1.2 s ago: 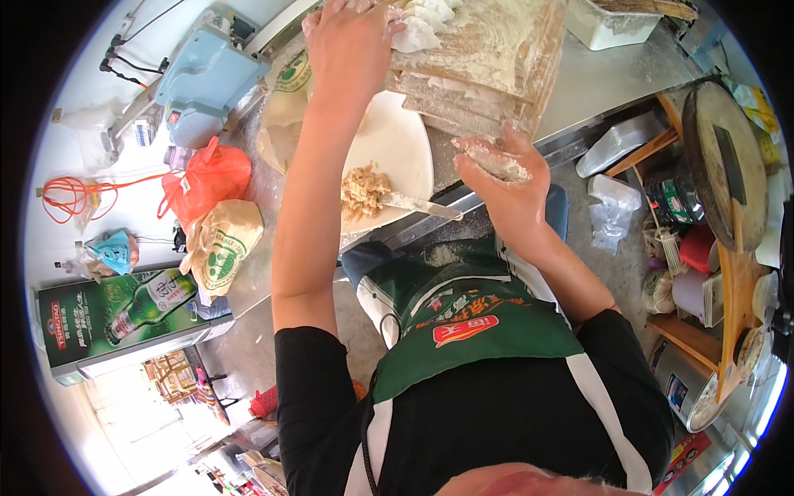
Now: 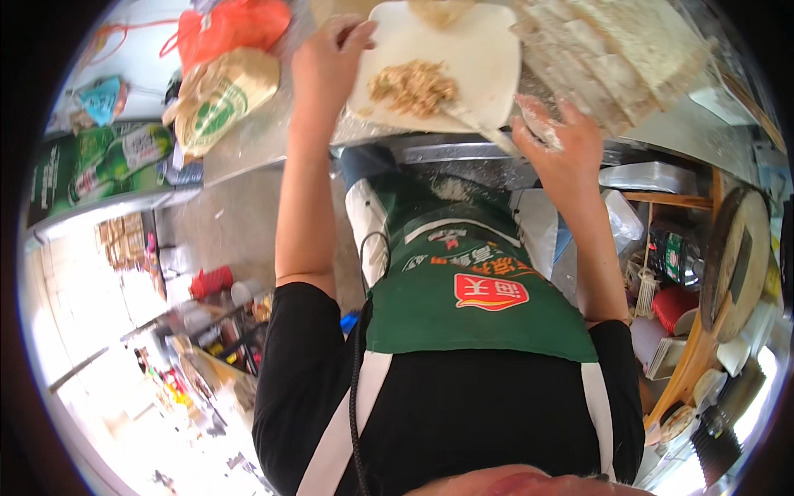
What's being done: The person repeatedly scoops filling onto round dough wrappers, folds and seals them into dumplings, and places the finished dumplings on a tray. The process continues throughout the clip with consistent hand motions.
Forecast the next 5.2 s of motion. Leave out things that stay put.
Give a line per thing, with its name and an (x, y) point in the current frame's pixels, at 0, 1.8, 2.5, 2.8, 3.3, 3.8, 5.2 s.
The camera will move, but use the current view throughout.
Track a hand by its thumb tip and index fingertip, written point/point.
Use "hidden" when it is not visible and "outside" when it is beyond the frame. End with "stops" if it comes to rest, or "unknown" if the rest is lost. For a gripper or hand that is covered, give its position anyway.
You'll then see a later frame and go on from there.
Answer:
metal filling spatula: (479, 126) (431, 133) (444, 99) (438, 117) (399, 148) (401, 161) (421, 112)
left hand: (372, 29)/(366, 27) (374, 135)/(398, 122) (363, 135)/(382, 120) (359, 132)/(381, 117) (358, 136)/(382, 118) (360, 143)/(390, 128) (365, 120)/(396, 103)
right hand: (521, 124)/(524, 94) (472, 153)/(462, 135) (486, 128)/(483, 121) (473, 138)/(477, 133) (439, 171)/(415, 151) (436, 177)/(423, 160) (472, 141)/(448, 116)

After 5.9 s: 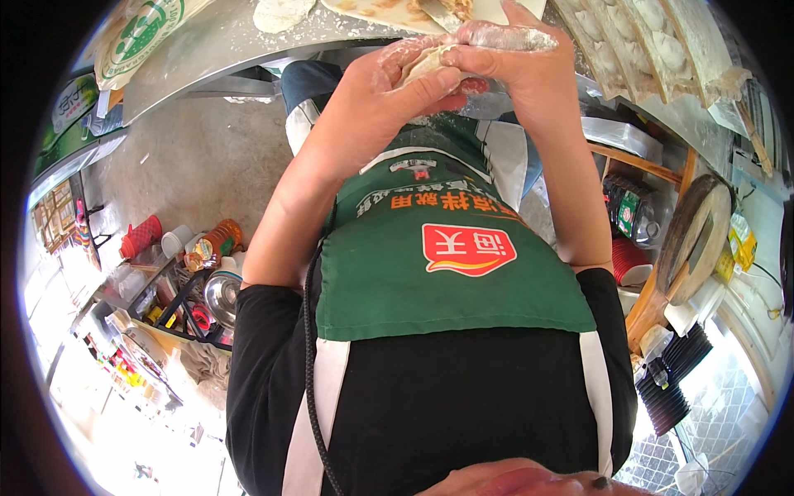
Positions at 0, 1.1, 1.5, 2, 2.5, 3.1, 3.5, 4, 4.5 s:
round dumpling wrapper: (429, 64) (436, 42) (462, 45) (464, 46) (450, 32) (480, 47) (491, 52) (495, 54) (484, 17)
left hand: (457, 71)/(463, 41) (402, 23)/(451, 44) (451, 39)/(478, 22) (460, 34)/(485, 13) (418, 7)/(460, 35) outside/(504, 15) outside/(511, 26) (477, 16)/(492, 18) outside
right hand: (457, 50)/(463, 19) (484, 45)/(477, 24) (488, 42)/(495, 13) (486, 43)/(489, 9) (482, 24)/(472, 5) (489, 12)/(444, 16) (516, 14)/(461, 18) (529, 18)/(477, 31) (570, 34)/(531, 25)

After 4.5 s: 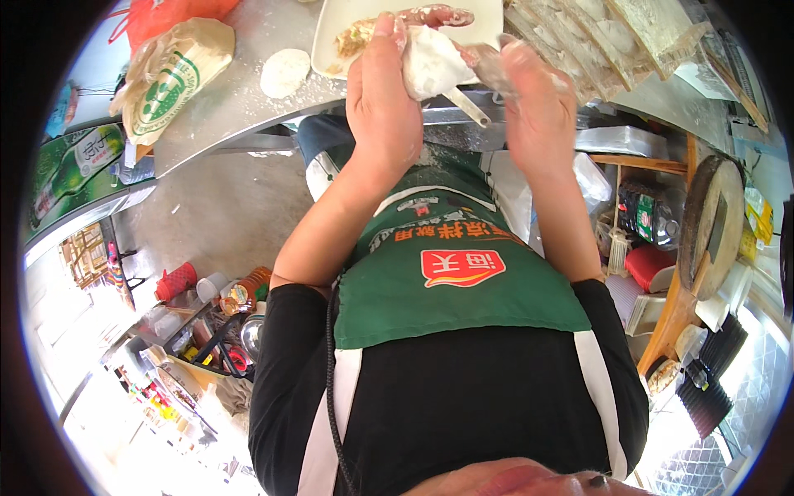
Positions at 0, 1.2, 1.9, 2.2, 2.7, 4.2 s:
metal filling spatula: (464, 103) (464, 103) (464, 103) (424, 73) (391, 37) (382, 78)
round dumpling wrapper: (285, 73) (285, 73) (285, 73) (285, 73) (292, 70) (356, 97)
right hand: (497, 57)/(469, 59) (599, 92)/(599, 82) (493, 101)/(498, 83) (441, 101)/(439, 81) (424, 53)/(417, 48) (427, 89)/(428, 80)

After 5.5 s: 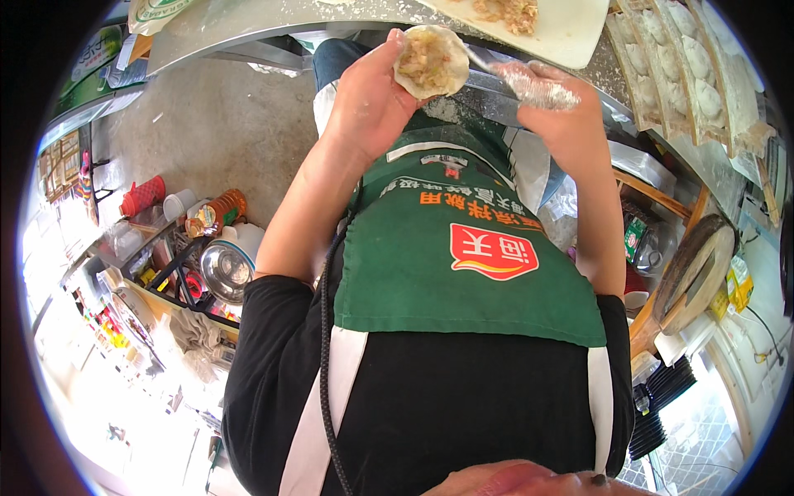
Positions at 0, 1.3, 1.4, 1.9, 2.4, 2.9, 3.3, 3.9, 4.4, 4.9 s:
metal filling spatula: (481, 62) (491, 44) (473, 51) (483, 80) (487, 64) (476, 63) (519, 52) (516, 15) stops
round dumpling wrapper: (431, 61) (427, 34) (440, 43) (436, 40) (413, 30) (414, 29) (394, 9) (500, 44) (509, 64) (541, 60)
left hand: (396, 35)/(433, 33) (387, 6)/(431, 5) (402, 7)/(446, 10) (404, 10)/(445, 11) (385, 9)/(432, 2) (384, 8)/(425, 1) outside (467, 11)/(504, 14) (532, 77)/(535, 53) (536, 41)/(560, 49)
right hand: (520, 109)/(506, 76) (523, 93)/(504, 65) (506, 90)/(491, 66) (550, 123)/(519, 87) (536, 113)/(514, 78) (514, 106)/(494, 66) (557, 100)/(545, 70) (535, 73)/(544, 42) (526, 56)/(540, 21) (555, 44)/(551, 21)

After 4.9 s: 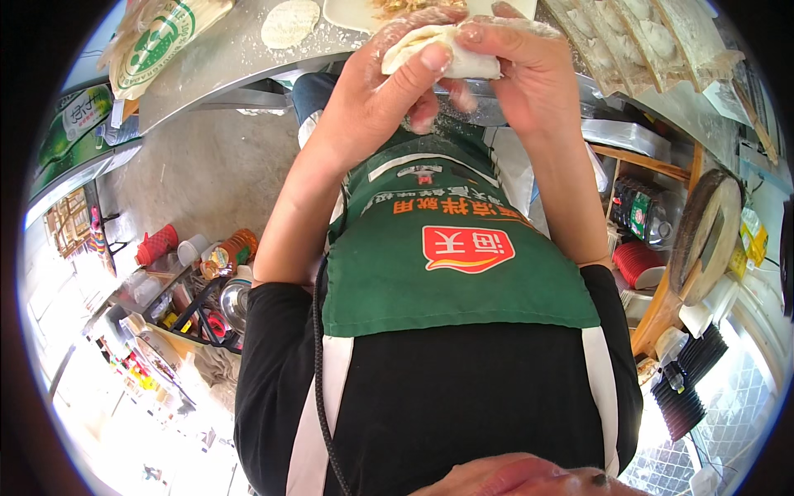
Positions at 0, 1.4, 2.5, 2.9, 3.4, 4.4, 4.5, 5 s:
round dumpling wrapper: (443, 52) (442, 37) (469, 57) (471, 59) (449, 25) hidden hidden hidden
left hand: (430, 37)/(471, 35) (410, 25)/(457, 37) (429, 27)/(453, 21) (425, 27)/(450, 18) outside unknown
right hand: (464, 32)/(461, 11) (477, 27)/(484, 15) (467, 21)/(441, 46) (492, 17)/(456, 45) (516, 28)/(485, 18) (569, 66)/(566, 55) (572, 71)/(569, 60) (579, 80)/(574, 71)

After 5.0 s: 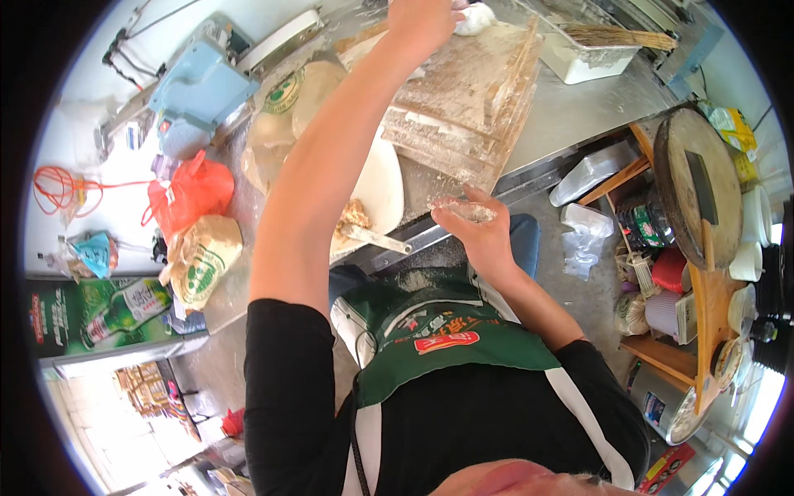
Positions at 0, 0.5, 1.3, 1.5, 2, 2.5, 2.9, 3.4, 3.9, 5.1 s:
metal filling spatula: (375, 238) (363, 235) (386, 221) (387, 203) (378, 223) (364, 266) (367, 279) (354, 276) (365, 281) (363, 277)
round dumpling wrapper: (278, 261) (278, 261) (269, 258) (300, 274) (352, 264) (350, 269) (340, 273) (341, 275) (329, 275) (330, 276)
left hand: (459, 17)/(449, 12) (259, 195)/(262, 196) (261, 265)/(266, 254) (277, 277)/(296, 258) (339, 259)/(348, 244) (331, 271)/(342, 250) (323, 272)/(332, 251) (322, 278)/(334, 258) (313, 276)/(325, 256) (308, 271)/(322, 252)
right hand: (438, 215)/(436, 208) (382, 249)/(376, 227) (427, 219)/(407, 210) (432, 202)/(417, 194) (415, 219)/(409, 212) (399, 270)/(379, 257) (401, 288)/(389, 276) (400, 280)/(372, 274) (406, 285)/(377, 276) (405, 279)/(387, 263)

